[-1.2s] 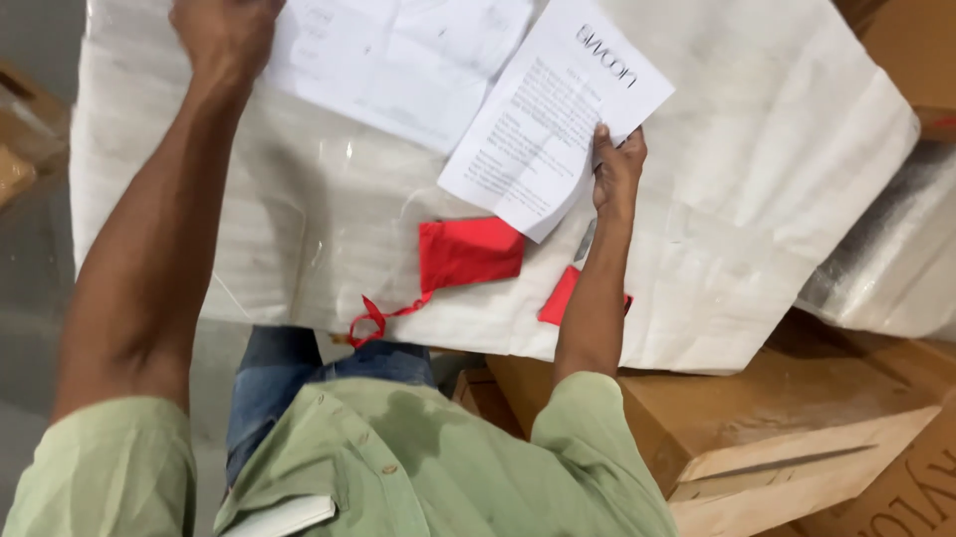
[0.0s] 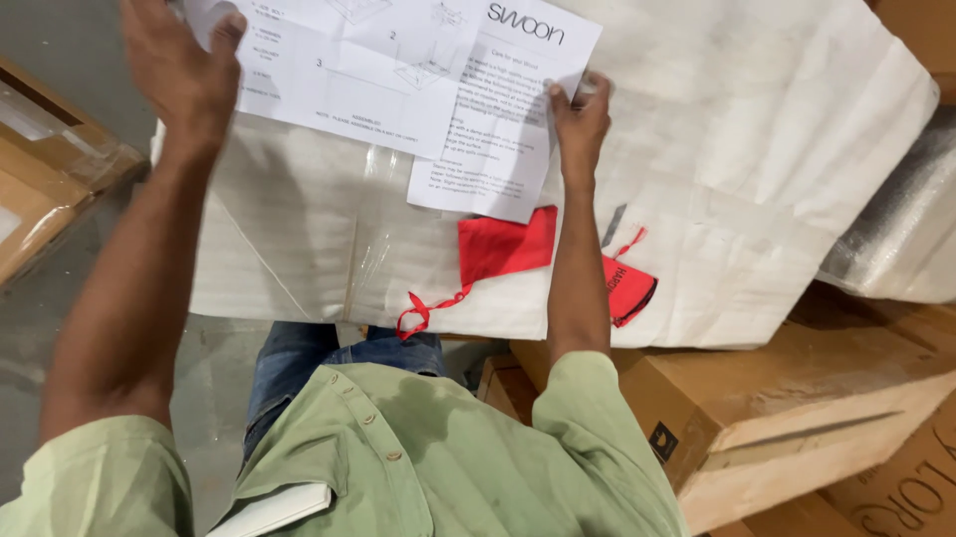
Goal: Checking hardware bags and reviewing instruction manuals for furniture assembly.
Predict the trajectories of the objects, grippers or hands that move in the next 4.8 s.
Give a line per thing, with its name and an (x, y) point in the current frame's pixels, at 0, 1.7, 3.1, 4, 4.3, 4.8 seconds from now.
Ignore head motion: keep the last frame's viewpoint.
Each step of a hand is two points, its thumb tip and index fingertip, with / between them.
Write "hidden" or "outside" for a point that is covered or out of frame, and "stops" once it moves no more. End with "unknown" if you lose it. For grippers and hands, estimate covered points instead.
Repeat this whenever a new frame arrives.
assembly diagram sheet: (341, 52) (502, 145) (517, 260) stops
Swoon care instruction sheet: (505, 107) (583, 247) stops
red HARDWARE zip pouch: (623, 291) (623, 291) (711, 394) (478, 374) (498, 338) (515, 301)
right hand: (553, 87)/(585, 76) (457, 131)/(494, 105) (678, 403)/(685, 408) (548, 278)/(521, 264) (503, 256)/(488, 259) (478, 245)/(449, 242)

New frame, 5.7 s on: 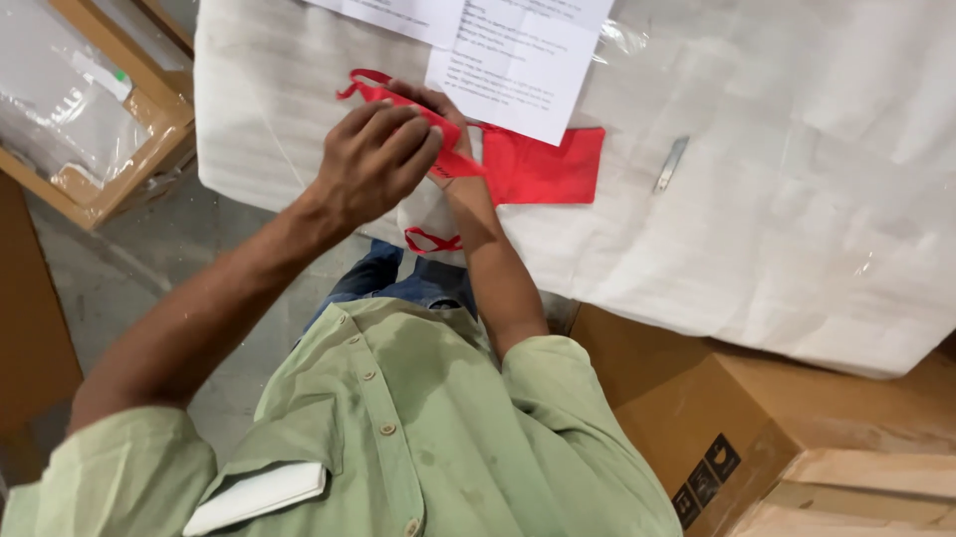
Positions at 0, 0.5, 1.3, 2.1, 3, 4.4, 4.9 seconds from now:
red HARDWARE zip pouch: (430, 137) (415, 147) (424, 143) (325, 112) (335, 135) stops
handful of black bolts and washers: hidden hidden (418, 110) (438, 163) (380, 185) (368, 172) (361, 179)
left hand: (430, 140)/(429, 137) (408, 166)/(406, 172) (362, 144)/(369, 142) (267, 139)/(274, 123) (334, 153)/(378, 117) (328, 134)/(379, 105) (319, 138)/(375, 110)
right hand: (430, 89)/(404, 84) (427, 90)/(399, 84) (428, 91)/(399, 87) (437, 128)/(411, 139) (477, 125)/(467, 104) (388, 137)/(373, 114) (433, 26)/(424, 2)

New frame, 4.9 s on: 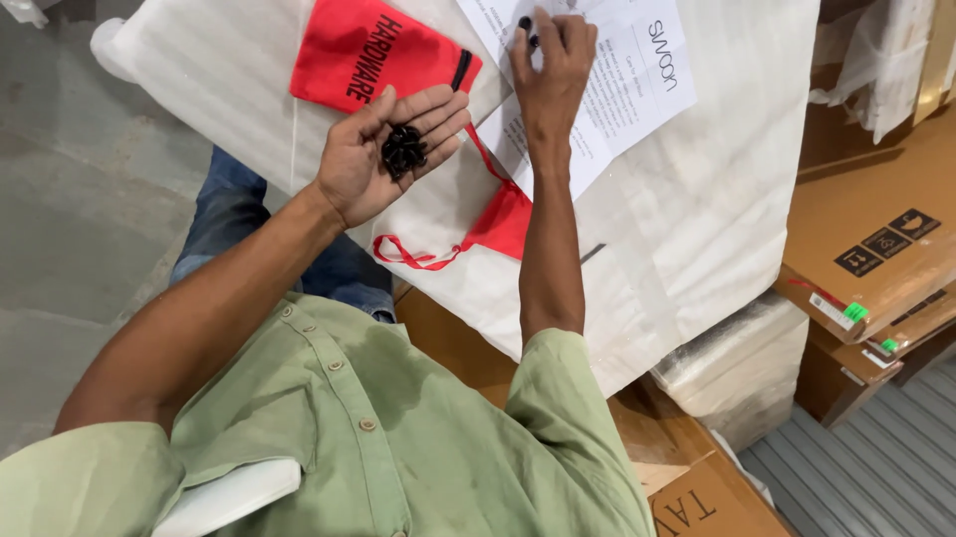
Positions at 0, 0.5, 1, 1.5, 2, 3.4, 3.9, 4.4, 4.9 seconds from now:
handful of black bolts and washers: (402, 151) (408, 144) (399, 138) (399, 136) (401, 129) (402, 126) (396, 125) (391, 120) (371, 128)
black bolt: (533, 42) (511, 90) stops
black bolt: hidden hidden (517, 43) (509, 37) (485, 69) stops
left hand: (384, 82)/(450, 87) (387, 77)/(452, 85) (388, 77)/(450, 90) (376, 71)/(440, 74) (368, 68)/(439, 67) (365, 70)/(438, 61) (357, 70)/(428, 55) (352, 66)/(420, 49) (330, 72)/(405, 55)
right hand: (522, 33)/(534, 10) (430, 138)/(422, 111) (518, 41)/(519, 29) (512, 35)/(515, 19) (420, 155)/(422, 127) (413, 149)/(417, 123) (403, 150)/(408, 126) (397, 148)/(400, 127) (500, 33)/(507, 22)

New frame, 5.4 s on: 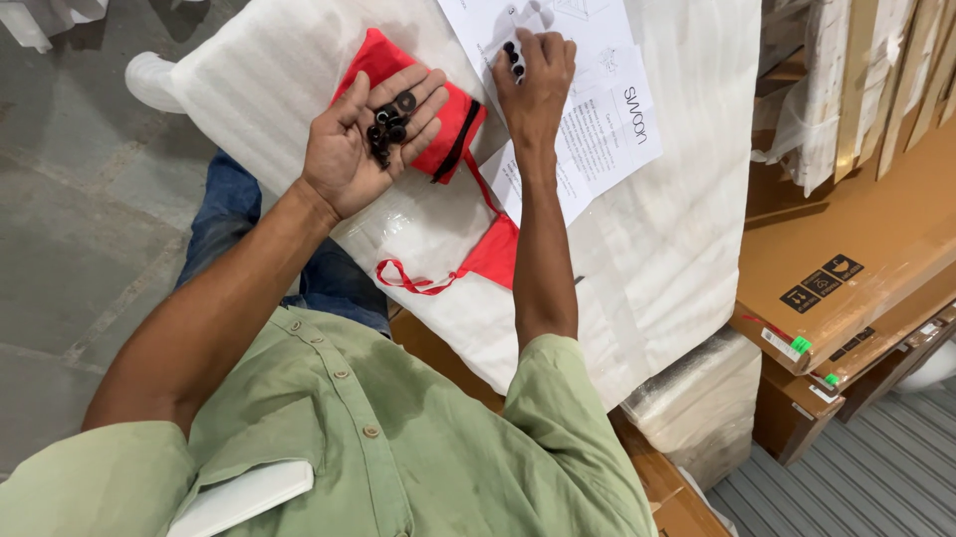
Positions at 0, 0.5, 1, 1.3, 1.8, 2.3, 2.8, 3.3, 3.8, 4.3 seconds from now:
handful of black bolts and washers: (388, 127) (395, 131) (398, 131) (402, 133) (397, 135) (395, 130) (398, 130) (397, 145) (394, 124) (389, 125)
left hand: (358, 71)/(424, 67) (364, 73)/(430, 70) (367, 77)/(432, 74) (359, 70)/(436, 71) (349, 73)/(435, 80) (343, 69)/(427, 70) (349, 73)/(430, 73) (357, 71)/(441, 81) (342, 68)/(427, 72) (336, 63)/(425, 69)
right hand: (505, 55)/(516, 38) (504, 58)/(521, 45) (507, 57)/(521, 43) (430, 145)/(430, 121) (378, 151)/(386, 125) (496, 44)/(507, 31) (496, 55)/(511, 25) (399, 136)/(395, 106) (497, 54)/(504, 36) (499, 48)/(508, 28)

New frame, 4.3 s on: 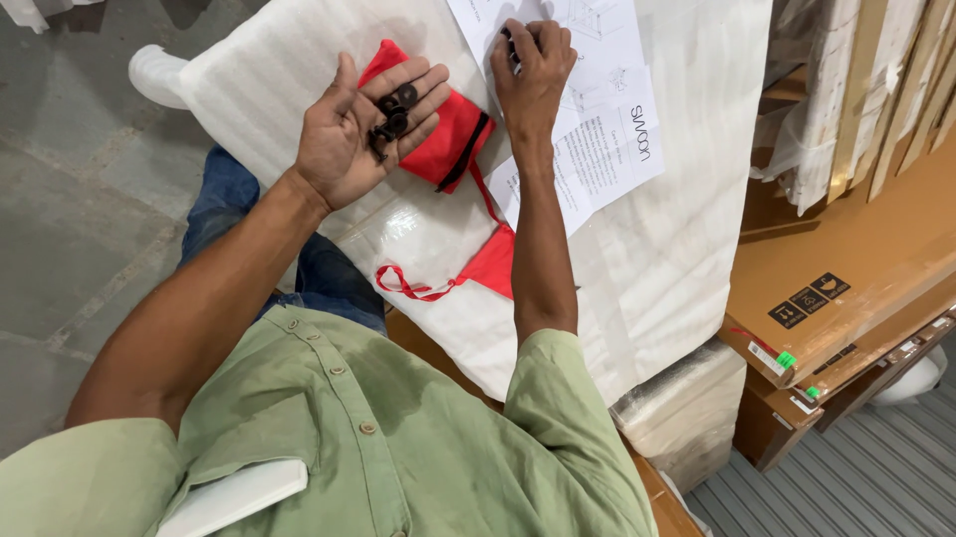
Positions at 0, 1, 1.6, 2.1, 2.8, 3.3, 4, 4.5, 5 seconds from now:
handful of black bolts and washers: (390, 118) (409, 118) (416, 127) (414, 126) (403, 136) (400, 137) (396, 138) (402, 144) (394, 150)
black washer: hidden (485, 114) (541, 68) (558, 70) stops
black washer: hidden hidden hidden hidden hidden (453, 116) (525, 44) (544, 29) (544, 29)
left hand: (337, 52)/(428, 61) (380, 64)/(449, 66) (393, 69)/(458, 70) (402, 81)/(455, 74) (422, 101)/(442, 91) (434, 116)/(434, 123) (395, 83)/(438, 91) (361, 66)/(445, 90) (346, 66)/(441, 90)
right hand: (502, 42)/(512, 21) (489, 126)/(490, 111) (535, 87)/(541, 67) (473, 119)/(476, 105) (534, 46)/(536, 43) (454, 119)/(452, 105) (531, 37)/(534, 44) (424, 125)/(422, 104) (520, 30)/(528, 50)

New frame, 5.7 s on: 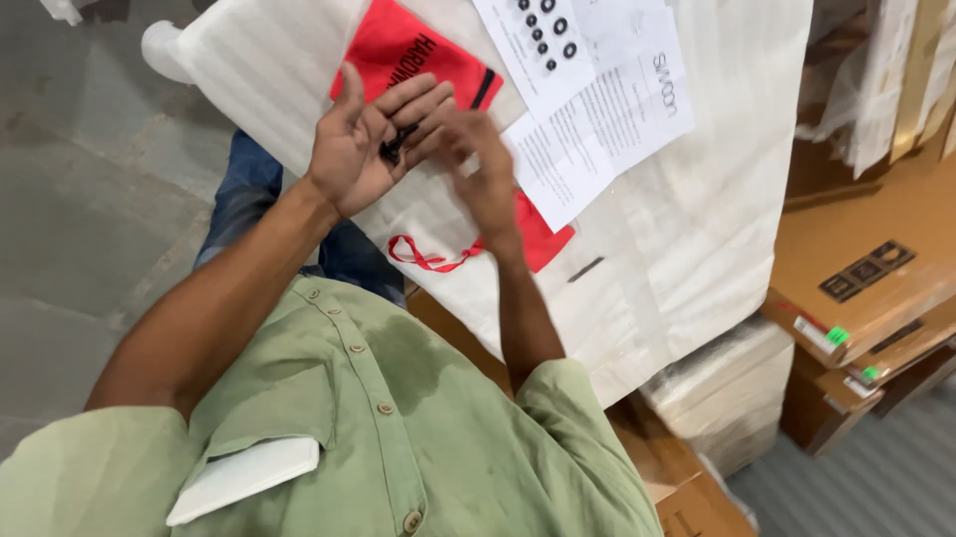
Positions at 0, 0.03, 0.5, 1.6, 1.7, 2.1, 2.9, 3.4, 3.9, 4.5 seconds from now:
handful of black bolts and washers: (394, 145) (396, 144) hidden hidden hidden hidden (419, 139) stops
left hand: (340, 66)/(436, 79) (343, 67)/(436, 81) (407, 107)/(439, 116) (432, 124)/(434, 137) (431, 126)/(431, 138) (423, 126)/(423, 137) (396, 73)/(456, 91) (385, 66)/(468, 84) (388, 64)/(469, 88) (378, 62)/(466, 89)
right hand: (450, 141)/(452, 130) (431, 151)/(433, 128) (432, 145)/(437, 126) (507, 110)/(512, 92) (548, 70)/(554, 58) (564, 16)/outside (545, 82)/(548, 55) (443, 147)/(439, 118) (430, 146)/(429, 128) (582, 0)/outside

